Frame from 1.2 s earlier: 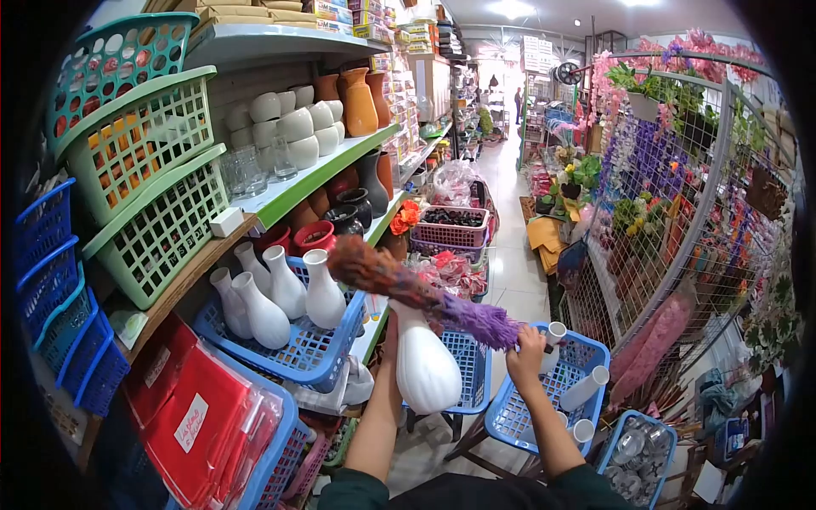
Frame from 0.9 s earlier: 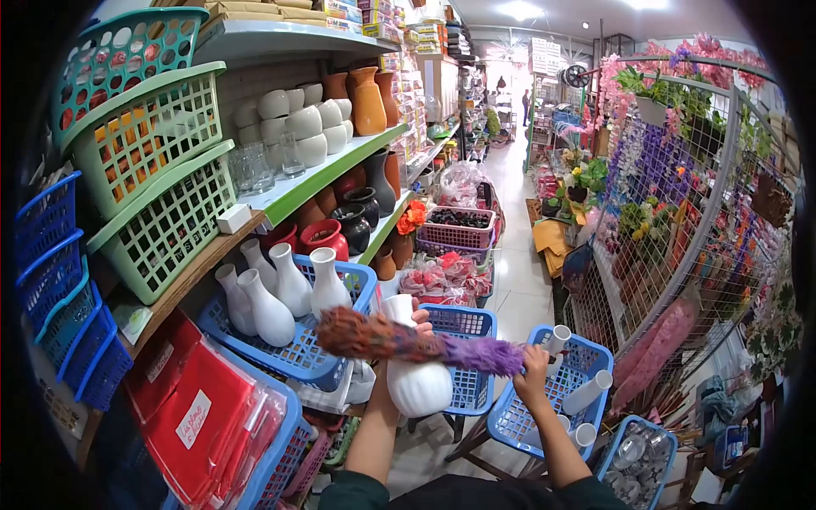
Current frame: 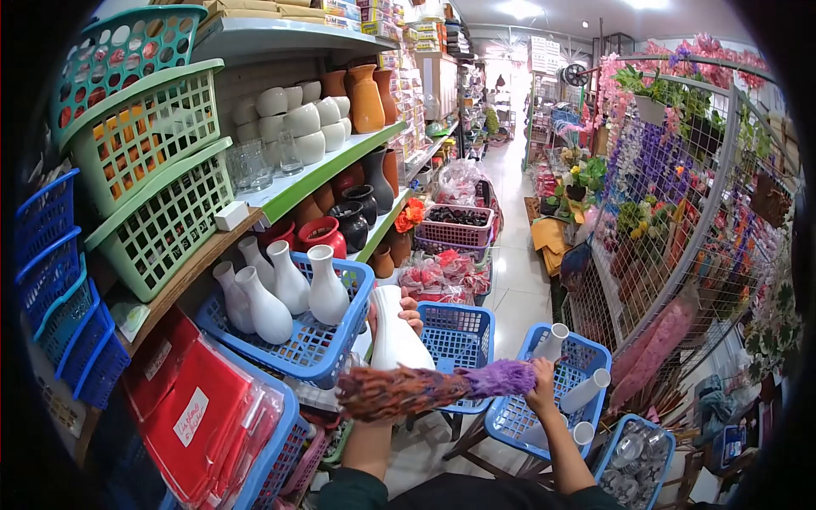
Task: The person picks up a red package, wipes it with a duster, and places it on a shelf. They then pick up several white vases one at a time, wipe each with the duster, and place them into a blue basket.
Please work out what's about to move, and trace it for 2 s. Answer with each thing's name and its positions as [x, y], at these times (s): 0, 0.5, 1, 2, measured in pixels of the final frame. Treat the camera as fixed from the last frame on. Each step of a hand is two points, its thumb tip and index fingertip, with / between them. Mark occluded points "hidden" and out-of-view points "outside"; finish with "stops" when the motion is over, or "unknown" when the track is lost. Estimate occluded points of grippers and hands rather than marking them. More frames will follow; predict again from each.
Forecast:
white ribbed vase: [399, 344] [420, 366] [403, 374] [402, 390]
brown and purple feather duster: [440, 386] [426, 322] [424, 341] [440, 358]
left hand: [366, 306]/[405, 288] [392, 307]/[417, 296] [377, 359]/[405, 356] [382, 348]/[413, 335]
right hand: [518, 376]/[519, 362] [506, 368]/[508, 358] [488, 382]/[486, 372] [448, 374]/[453, 368]

